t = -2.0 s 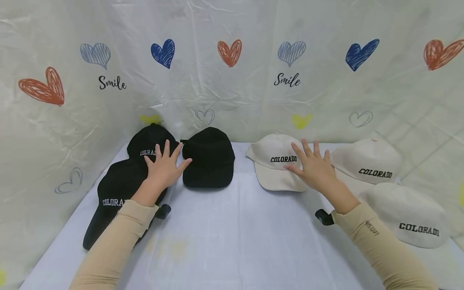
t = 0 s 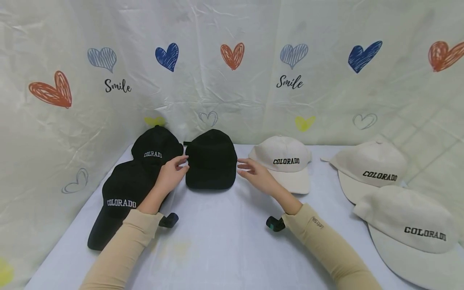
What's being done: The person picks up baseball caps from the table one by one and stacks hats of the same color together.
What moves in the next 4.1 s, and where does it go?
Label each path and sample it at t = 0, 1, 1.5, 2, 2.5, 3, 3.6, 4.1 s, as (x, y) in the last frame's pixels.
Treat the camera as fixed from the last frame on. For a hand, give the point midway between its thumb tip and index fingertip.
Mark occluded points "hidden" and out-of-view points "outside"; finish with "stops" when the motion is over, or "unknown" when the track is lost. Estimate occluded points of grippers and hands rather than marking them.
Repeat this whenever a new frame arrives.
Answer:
left hand: (193, 161) (194, 168) stops

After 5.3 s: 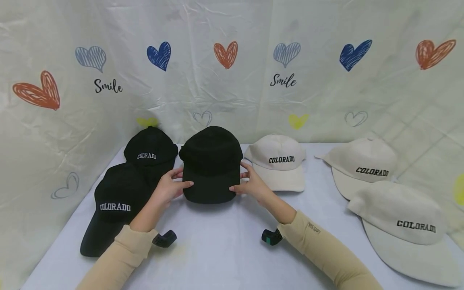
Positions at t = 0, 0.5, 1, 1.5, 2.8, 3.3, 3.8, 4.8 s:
plain black baseball cap: (211, 164) (210, 171) (209, 175) (210, 180) (209, 194) (208, 199) stops
left hand: (193, 176) (192, 180) (190, 183) (190, 187) (189, 202) (186, 206) stops
right hand: (242, 175) (242, 180) (244, 184) (244, 189) (245, 201) (242, 205) (240, 208) (244, 207)

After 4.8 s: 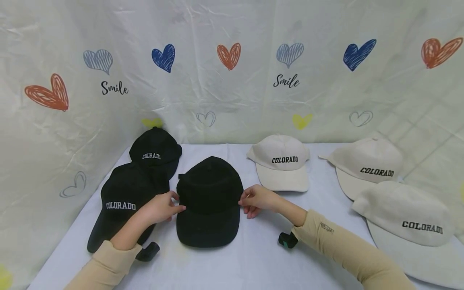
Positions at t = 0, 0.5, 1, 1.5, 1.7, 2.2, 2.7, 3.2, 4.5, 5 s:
left hand: (187, 206) (186, 205) (182, 199) (171, 186) (163, 181) (118, 168) (100, 178) (97, 189) (103, 211) (107, 211)
right hand: (247, 206) (248, 206) (250, 200) (241, 197) (236, 195) (222, 191) (193, 196) (171, 203) (162, 208) (162, 208)

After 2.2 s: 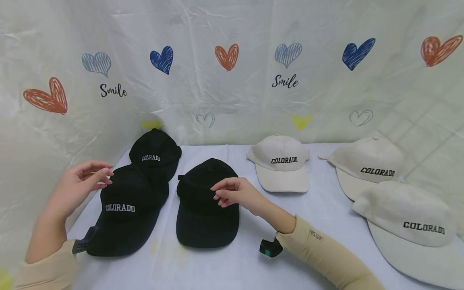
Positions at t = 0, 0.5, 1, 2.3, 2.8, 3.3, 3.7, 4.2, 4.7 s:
left hand: (116, 170) (99, 181) (97, 191) (102, 213) (107, 213) (107, 214) (105, 213) (99, 213) unknown
right hand: (221, 193) (192, 197) (169, 205) (161, 210) (161, 209) (159, 210) (159, 209) (159, 207) (158, 200)

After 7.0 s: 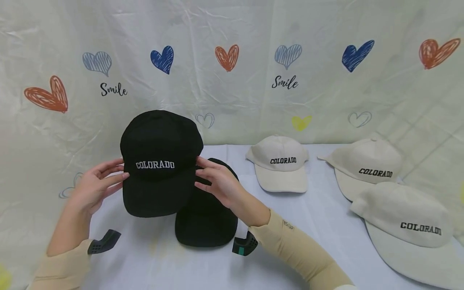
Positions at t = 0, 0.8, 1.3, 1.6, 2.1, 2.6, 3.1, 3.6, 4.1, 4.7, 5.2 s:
black COLORADO baseball cap: (160, 164) (188, 162) (200, 159) (206, 158) (209, 156) (209, 158) (209, 158) (209, 159) (209, 164) (209, 168) (209, 171)
left hand: (130, 168) (161, 167) (174, 162) (181, 160) (185, 158) (185, 161) (184, 164) (185, 167) (184, 171) (184, 174) (184, 178)
right hand: (203, 164) (230, 161) (240, 162) (244, 162) (246, 163) (245, 167) (243, 168) (244, 171) (245, 175) (244, 179) (244, 182)

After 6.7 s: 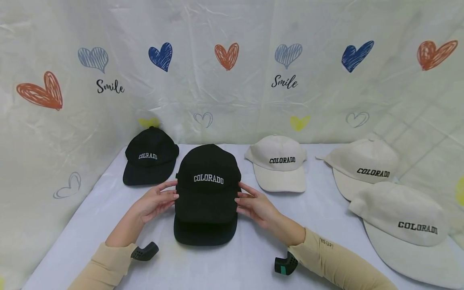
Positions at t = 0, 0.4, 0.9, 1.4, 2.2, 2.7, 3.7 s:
black COLORADO baseball cap: (207, 184) (207, 184) (207, 185) (207, 187) (208, 192) (207, 195) (207, 196)

